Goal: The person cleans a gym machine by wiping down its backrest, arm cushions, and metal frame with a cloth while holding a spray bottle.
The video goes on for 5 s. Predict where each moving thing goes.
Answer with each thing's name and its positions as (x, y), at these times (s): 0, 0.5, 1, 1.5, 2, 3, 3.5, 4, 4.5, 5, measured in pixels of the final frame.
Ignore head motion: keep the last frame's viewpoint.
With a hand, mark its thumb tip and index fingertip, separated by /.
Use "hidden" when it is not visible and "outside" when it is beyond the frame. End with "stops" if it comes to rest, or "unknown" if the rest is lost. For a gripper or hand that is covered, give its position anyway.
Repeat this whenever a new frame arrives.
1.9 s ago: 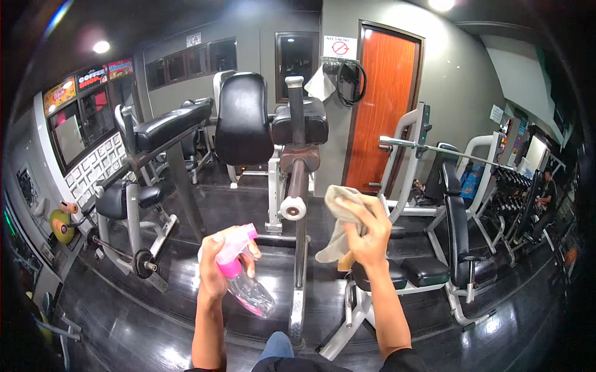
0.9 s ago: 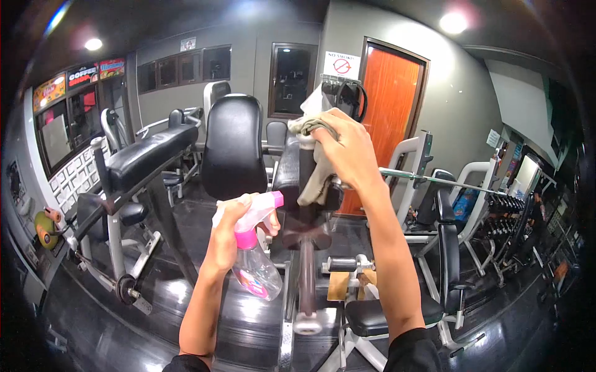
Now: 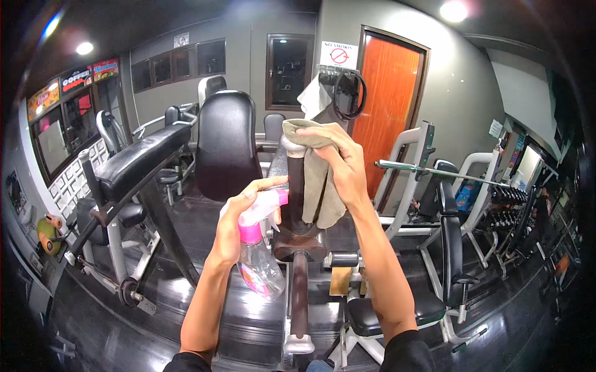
clear spray bottle with pink nozzle: (255, 249) (276, 267) (369, 256) (344, 245) (335, 249) (343, 247) (343, 245) (347, 235) (363, 208) (355, 193)
grey-beige cleaning cloth: (317, 169) (353, 198) (341, 207) (361, 242) (358, 231) (324, 213) (333, 197) (329, 177) (326, 169) (325, 165)
left hand: (251, 187)/(282, 179) (284, 203)/(297, 222) (392, 208)/(374, 222) (356, 213)/(338, 227) (341, 216)/(328, 229) (342, 227)/(333, 229) (352, 223)/(337, 224) (348, 221)/(338, 222) (365, 200)/(355, 200) (355, 181)/(348, 188)
right hand: (316, 147)/(300, 133) (361, 179)/(352, 162) (342, 195)/(336, 180) (363, 229)/(357, 217) (359, 226)/(358, 209) (315, 224)/(320, 207) (330, 209)/(328, 192) (328, 192)/(326, 174) (328, 181)/(324, 163) (326, 179)/(324, 160)

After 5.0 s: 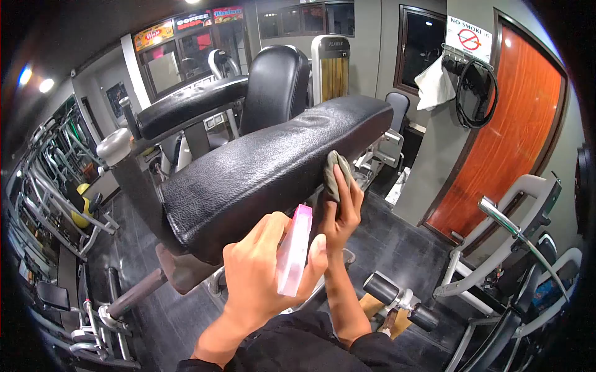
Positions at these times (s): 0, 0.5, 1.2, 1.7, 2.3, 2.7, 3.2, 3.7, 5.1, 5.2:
clear spray bottle with pink nozzle: (295, 256) (308, 246) (334, 232) (365, 208) (376, 179) (382, 174) (381, 177) (380, 174) (385, 178) (385, 180)
grey-beige cleaning cloth: (337, 175) (338, 161) (340, 174) (360, 158) (361, 164) (367, 145) (372, 142) (386, 121) (387, 150) (380, 148)
left hand: (315, 235)/(291, 238) (329, 232)/(307, 229) (353, 225)/(346, 212) (380, 204)/(374, 190) (390, 170)/(378, 169) (393, 167)/(385, 162) (392, 174)/(387, 165) (392, 168)/(387, 167) (387, 161)/(379, 167) (387, 162)/(378, 170)
right hand: (331, 197)/(335, 166) (330, 184)/(336, 154) (322, 193)/(326, 176) (346, 175)/(348, 161) (349, 177)/(349, 168) (360, 163)/(358, 145) (365, 155)/(366, 140) (383, 140)/(386, 117) (387, 162)/(387, 143) (377, 162)/(377, 141)

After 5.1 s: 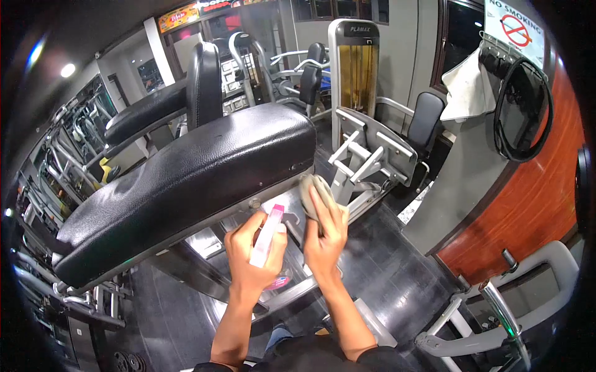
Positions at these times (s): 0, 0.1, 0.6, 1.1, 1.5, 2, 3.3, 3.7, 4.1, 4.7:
clear spray bottle with pink nozzle: (270, 251) (262, 257) (238, 272) (236, 278) (225, 286) (199, 298) (158, 321) (141, 328) (128, 332) (119, 337)
grey-beige cleaning cloth: (314, 196) (302, 191) (290, 195) (313, 180) (270, 221) (233, 248) (203, 240) (216, 237) (157, 272) (128, 281)
left hand: (280, 225)/(274, 229) (270, 231)/(268, 234) (247, 247)/(251, 250) (241, 253)/(249, 254) (220, 262)/(232, 259) (187, 279)/(203, 273) (141, 304)/(161, 295) (125, 314)/(144, 305) (111, 321)/(130, 313) (105, 328)/(121, 320)
right hand: (313, 215)/(311, 186) (297, 212)/(295, 182) (286, 213)/(282, 191) (308, 193)/(316, 168) (289, 204)/(300, 190) (234, 266)/(224, 244) (201, 253)/(186, 238) (215, 246)/(195, 237) (167, 276)/(145, 273) (140, 284)/(114, 281)

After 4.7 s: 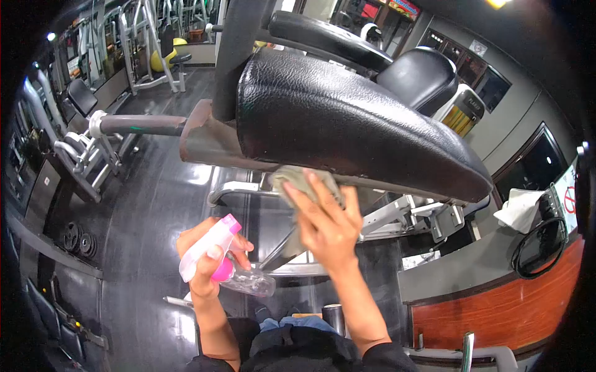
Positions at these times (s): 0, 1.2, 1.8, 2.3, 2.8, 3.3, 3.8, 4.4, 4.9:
clear spray bottle with pink nozzle: (229, 271) (192, 296) (212, 292) (291, 268) (337, 241) (299, 252) (293, 257) (288, 260) (284, 265)
grey-beige cleaning cloth: (303, 193) (205, 168) (259, 192) (355, 238) (373, 245) (347, 229) (336, 223) (337, 213) (340, 228)
left hand: (216, 250)/(237, 239) (175, 280)/(201, 265) (201, 272)/(224, 262) (304, 249)/(305, 253) (350, 220)/(347, 227) (306, 225)/(308, 232) (294, 228)/(301, 235) (290, 230)/(296, 238) (286, 236)/(291, 243)
right hand: (304, 204)/(287, 182) (224, 192)/(188, 167) (264, 213)/(241, 188) (358, 244)/(358, 222) (371, 250)/(379, 229) (339, 233)/(341, 220) (338, 232)/(328, 222) (343, 225)/(327, 214) (342, 240)/(329, 232)

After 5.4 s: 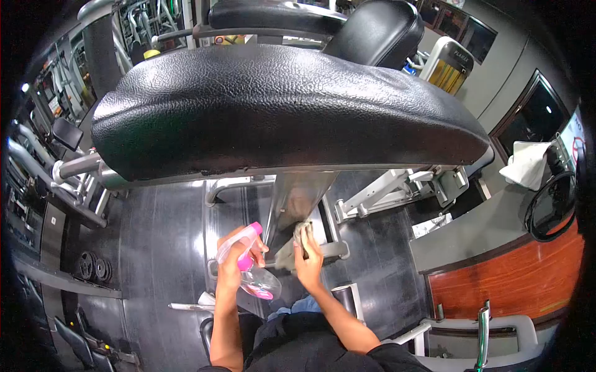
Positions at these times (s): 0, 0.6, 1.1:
clear spray bottle with pink nozzle: (249, 267) (236, 278) (236, 279)
grey-beige cleaning cloth: (296, 244) (299, 236) (309, 217)
left hand: (244, 236)/(259, 243) (225, 248)/(243, 249) (227, 250)/(244, 251)
right hand: (298, 241)/(302, 225) (307, 224)/(313, 213) (307, 220)/(320, 201)

